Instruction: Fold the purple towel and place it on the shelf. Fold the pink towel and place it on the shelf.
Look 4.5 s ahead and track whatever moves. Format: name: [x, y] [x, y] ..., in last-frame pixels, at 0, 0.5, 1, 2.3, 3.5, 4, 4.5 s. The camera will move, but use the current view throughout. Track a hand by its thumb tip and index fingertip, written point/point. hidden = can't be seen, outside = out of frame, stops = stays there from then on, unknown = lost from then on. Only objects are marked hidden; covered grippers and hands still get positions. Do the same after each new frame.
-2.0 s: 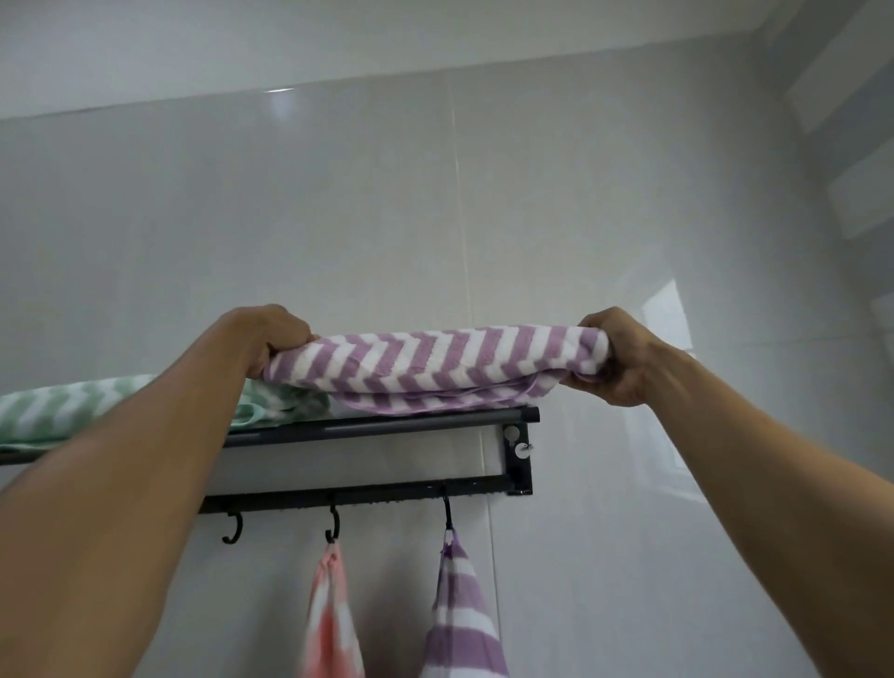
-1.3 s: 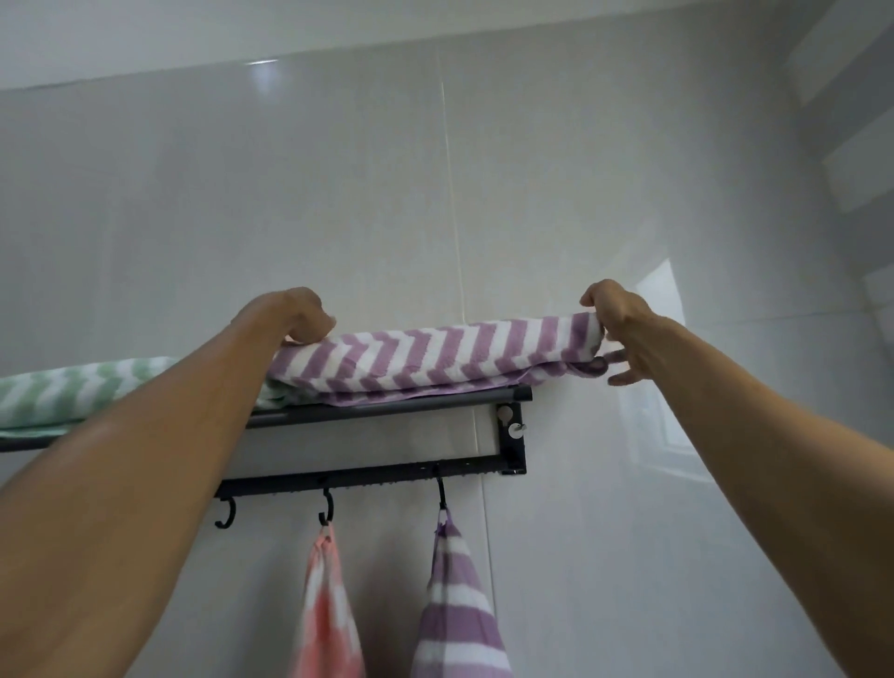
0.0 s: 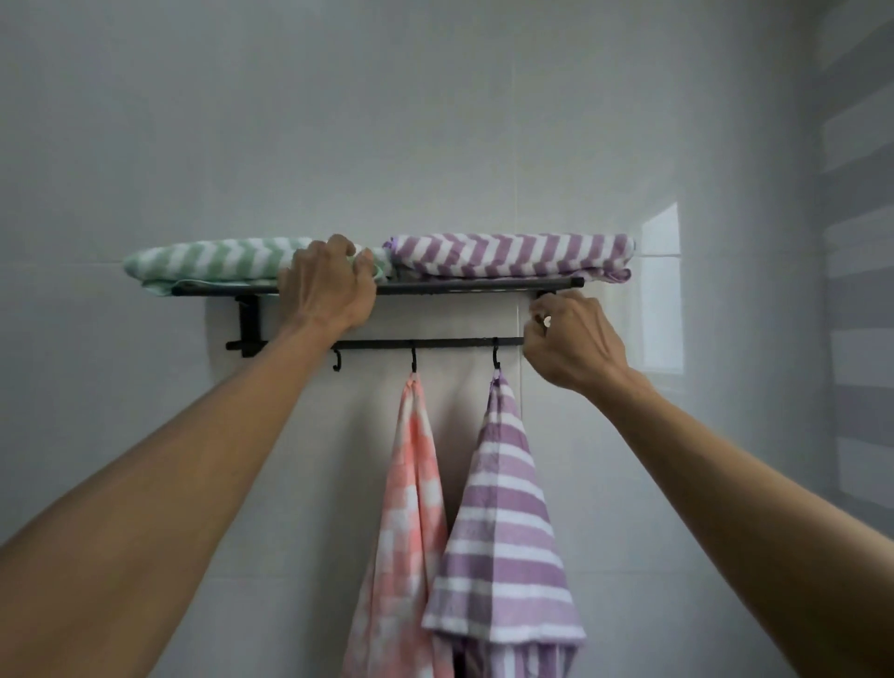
pink and white checkered towel: [405, 545] [405, 545] [405, 545] [355, 558] outside outside outside
left hand: [362, 246]/[347, 251] [377, 449]/[373, 454] [399, 452]/[388, 446] [308, 366]/[314, 359] [244, 619]/[218, 652] [301, 634]/[297, 646] [298, 632]/[306, 628]
right hand: [535, 323]/[534, 312] [498, 485]/[485, 471] [445, 455]/[442, 451] [398, 583]/[405, 575] [491, 597]/[476, 624] outside [284, 615]/[311, 615]

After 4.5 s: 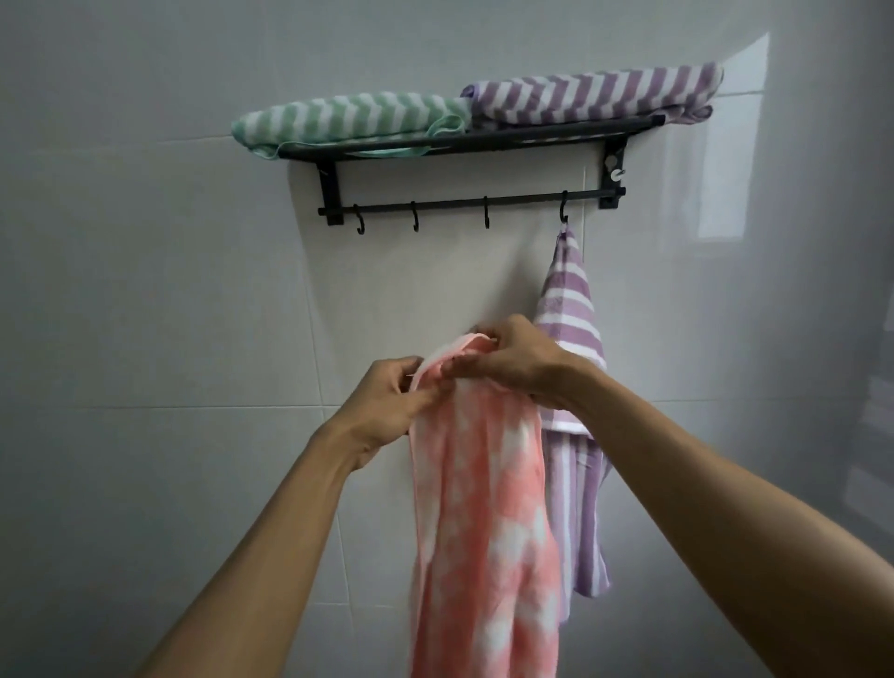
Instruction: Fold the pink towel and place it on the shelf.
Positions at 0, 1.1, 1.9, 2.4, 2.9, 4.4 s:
pink and white checkered towel: [485, 510] [449, 553] [487, 529] [501, 522] [467, 530] [504, 528]
left hand: [450, 380]/[450, 384] [378, 373]/[384, 398] [446, 385]/[464, 412] [461, 395]/[435, 407] [398, 403]/[386, 410] [413, 455]/[388, 459]
right hand: [444, 365]/[459, 368] [482, 391]/[467, 407] [488, 382]/[469, 364] [511, 370]/[514, 360] [545, 329]/[552, 335] [538, 372]/[537, 380]

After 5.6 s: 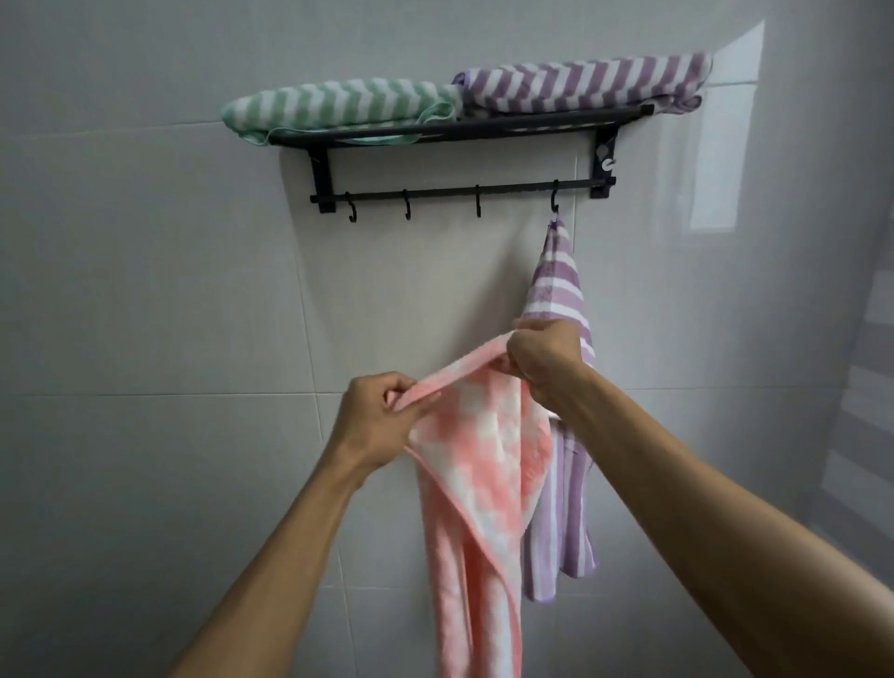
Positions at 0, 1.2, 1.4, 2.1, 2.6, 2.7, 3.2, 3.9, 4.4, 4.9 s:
pink and white checkered towel: [482, 489] [427, 524] [441, 522] [493, 507] [483, 499] [483, 503] [481, 494] [484, 455] [481, 549] [496, 532]
left hand: [438, 396]/[426, 404] [292, 378]/[297, 356] [299, 371]/[307, 366] [387, 389]/[369, 382] [368, 336]/[350, 336] [367, 338]/[355, 340] [356, 330]/[354, 357] [367, 304]/[359, 324] [363, 405]/[369, 434] [378, 421]/[380, 416]
right hand: [509, 354]/[507, 337] [554, 413]/[566, 388] [551, 394]/[560, 388] [590, 354]/[601, 352] [602, 352]/[616, 345] [595, 350]/[619, 346] [589, 344]/[636, 343] [608, 285]/[604, 288] [600, 411]/[590, 436] [599, 374]/[580, 386]

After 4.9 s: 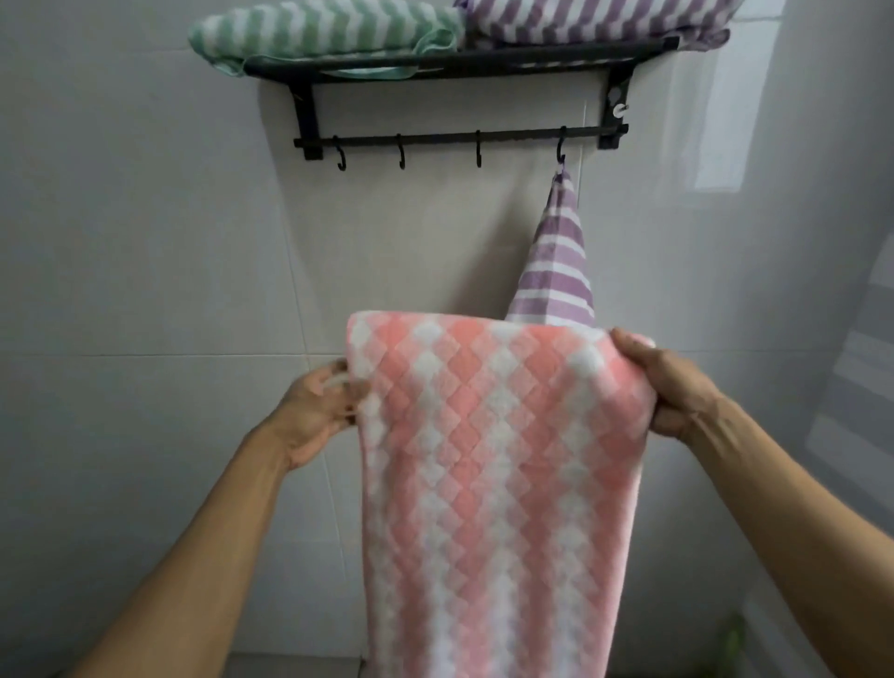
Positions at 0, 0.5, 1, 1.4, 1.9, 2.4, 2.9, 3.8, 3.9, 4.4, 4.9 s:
pink and white checkered towel: [496, 493] [485, 516] [476, 533] [485, 538] [472, 544] [482, 535] [481, 530] [470, 516] [476, 536] [482, 540] [466, 534]
left hand: [374, 383]/[376, 377] [360, 331]/[369, 340] [348, 323]/[360, 352] [349, 372]/[353, 392] [348, 394]/[352, 410] [351, 383]/[353, 389] [343, 355]/[316, 345] [327, 375]/[319, 366] [329, 380]/[322, 371] [357, 423]/[340, 387] [320, 389]/[325, 390]
right hand: [607, 335]/[585, 348] [602, 424]/[584, 428] [573, 436]/[558, 428] [607, 365]/[579, 379] [609, 384]/[593, 388] [611, 370]/[595, 383] [595, 354]/[613, 347] [599, 365]/[600, 364] [603, 366]/[603, 366] [609, 398]/[605, 372] [601, 396]/[609, 390]

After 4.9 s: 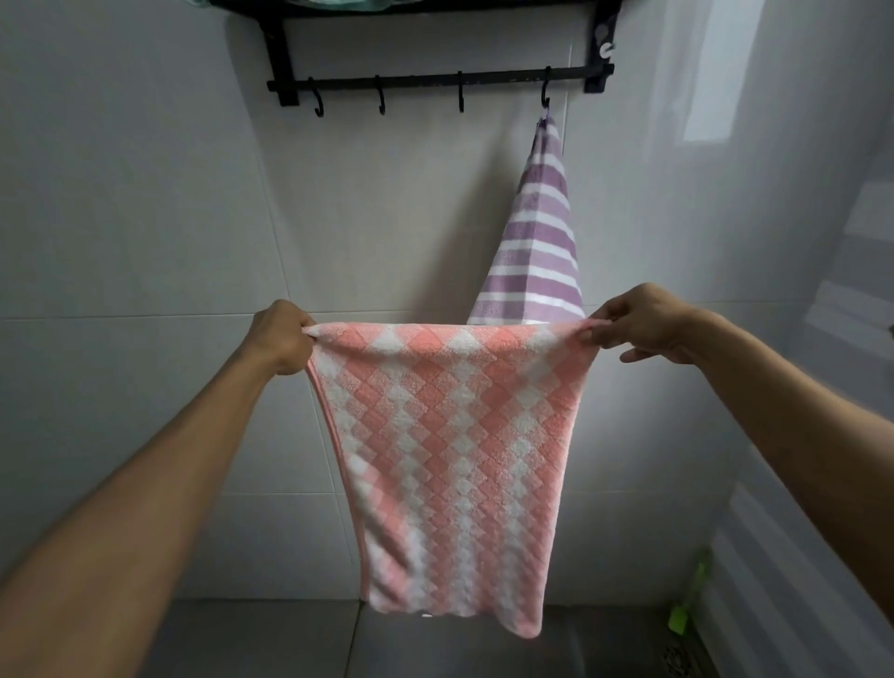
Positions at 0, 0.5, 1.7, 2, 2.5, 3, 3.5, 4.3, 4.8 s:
pink and white checkered towel: [450, 468] [463, 459] [433, 439] [444, 427] [436, 452] [435, 416] [438, 414] [437, 426] [434, 439]
left hand: [306, 337]/[311, 339] [351, 357]/[348, 364] [320, 354]/[321, 362] [316, 334]/[309, 341] [334, 333]/[297, 327] [323, 321]/[297, 321] [316, 305]/[298, 313] [324, 386]/[310, 346] [317, 359]/[305, 341]
right hand: [578, 337]/[586, 332] [572, 373]/[562, 361] [551, 344]/[543, 352] [566, 324]/[564, 330] [569, 332]/[570, 346] [572, 301]/[571, 321] [566, 284]/[567, 295] [548, 345]/[549, 326] [547, 325]/[546, 313]

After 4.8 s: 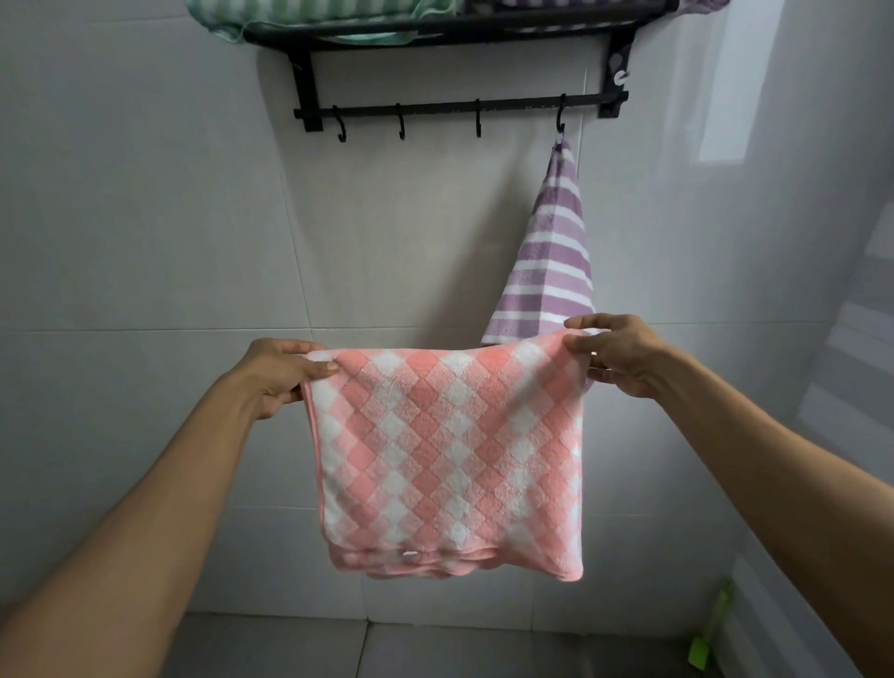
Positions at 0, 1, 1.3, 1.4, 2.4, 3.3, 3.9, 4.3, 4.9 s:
pink and white checkered towel: [450, 457] [441, 447] [443, 466] [447, 479] [434, 317] [436, 467] [469, 478] [513, 456] [506, 466]
left hand: [336, 376]/[325, 357] [343, 376]/[342, 398] [333, 391]/[350, 414] [332, 413]/[344, 427] [255, 287]/[280, 278] [314, 421]/[321, 437] [375, 418]/[369, 442] [411, 383]/[395, 426] [384, 424]/[331, 408]
right hand: [563, 345]/[562, 333] [551, 367]/[548, 377] [550, 399]/[526, 422] [539, 413]/[524, 433] [582, 285]/[587, 258] [584, 435]/[558, 442] [592, 434]/[569, 482] [624, 412]/[619, 413] [636, 429]/[650, 399]

